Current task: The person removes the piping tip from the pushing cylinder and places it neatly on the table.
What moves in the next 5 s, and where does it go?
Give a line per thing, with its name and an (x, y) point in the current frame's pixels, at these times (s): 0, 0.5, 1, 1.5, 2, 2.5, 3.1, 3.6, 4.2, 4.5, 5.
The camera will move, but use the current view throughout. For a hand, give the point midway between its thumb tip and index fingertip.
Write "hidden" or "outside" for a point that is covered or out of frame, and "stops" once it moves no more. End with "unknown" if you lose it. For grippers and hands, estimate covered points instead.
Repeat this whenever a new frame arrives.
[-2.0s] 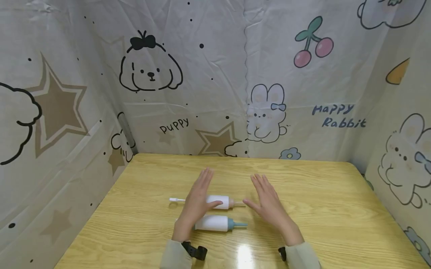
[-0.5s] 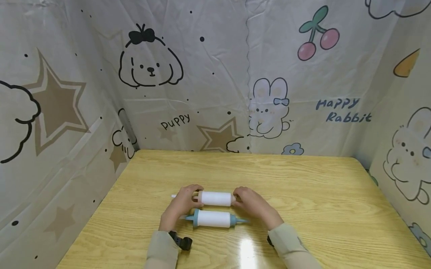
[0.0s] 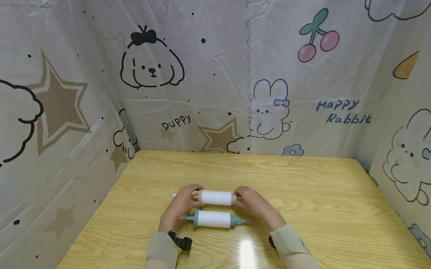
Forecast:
white piping cylinder with pink plunger: (213, 197) (214, 192) (218, 191) (227, 192) (239, 194) (250, 194) stops
pink screw ring: (234, 199) (235, 195) (239, 193) (249, 194) (262, 196) (273, 197) (272, 196) stops
thin pink piping tip: hidden (243, 194) (248, 193) (258, 194) (271, 197) (283, 198) (281, 197) hidden hidden hidden (279, 200)
left hand: (204, 195) (205, 189) (207, 187) (216, 188) (227, 190) (238, 191) stops
right hand: (232, 198) (234, 193) (238, 191) (247, 193) (259, 195) (270, 196) (272, 193) (270, 196) stops

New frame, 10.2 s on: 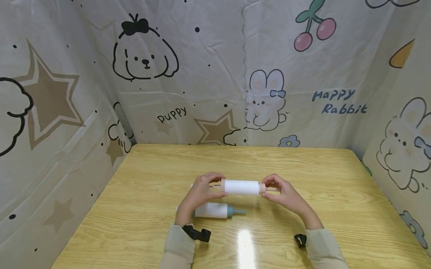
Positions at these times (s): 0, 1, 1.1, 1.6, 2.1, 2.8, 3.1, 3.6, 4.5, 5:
white piping cylinder with pink plunger: (238, 188) (237, 186) (237, 187) (237, 186) (235, 186) (233, 189) (232, 190) stops

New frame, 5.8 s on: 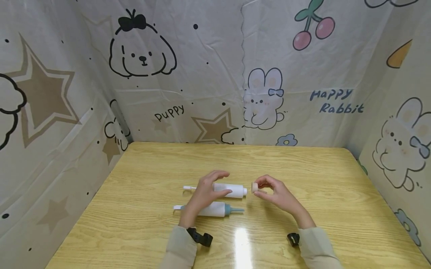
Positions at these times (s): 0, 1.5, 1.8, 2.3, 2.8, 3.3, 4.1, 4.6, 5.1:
pink screw ring: (255, 187) (245, 189) (245, 189) (243, 189) (244, 191) (244, 191) (243, 189) (243, 190) (249, 188)
thin pink piping tip: (263, 191) (253, 192) (253, 193) (251, 192) (250, 192) (249, 192) (238, 188) stops
left hand: (230, 181) (243, 188) (242, 188) (241, 187) (241, 190) (241, 190) (240, 188) (238, 188) (236, 186)
right hand: (253, 187) (254, 191) (255, 192) (255, 192) (250, 192) (249, 192) (243, 187) (243, 189) (248, 187)

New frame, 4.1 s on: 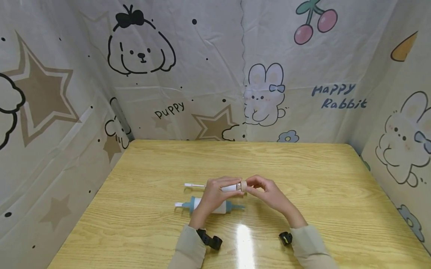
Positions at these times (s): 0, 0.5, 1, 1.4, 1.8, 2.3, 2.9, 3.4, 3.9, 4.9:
pink screw ring: (244, 186) (244, 188) (250, 186) (258, 185) (268, 185) (277, 186) (289, 188) (292, 188) (290, 188) (288, 195)
thin pink piping tip: (239, 185) (239, 186) (239, 184) (238, 183) (241, 183) (249, 184) (258, 184) (264, 184) stops
left hand: (240, 185) (239, 186) (236, 183) (235, 182) (239, 183) (247, 183) (255, 182) (261, 182) stops
right hand: (244, 184) (244, 186) (248, 185) (256, 184) (265, 184) (274, 185) (286, 186) (290, 186) (289, 186) (287, 193)

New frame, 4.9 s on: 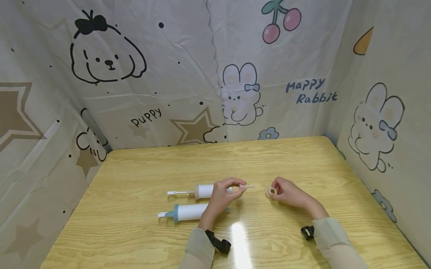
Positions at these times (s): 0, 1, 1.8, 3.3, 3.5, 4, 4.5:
thin pink piping tip: (246, 187) (250, 190) (254, 195) (254, 195) (254, 195) (254, 195) hidden
left hand: (245, 185) (252, 189) (251, 193) (253, 188) (249, 187) (228, 192) (202, 199)
right hand: (269, 191) (270, 191) (270, 191) (270, 185) (271, 182) (254, 188) (232, 196)

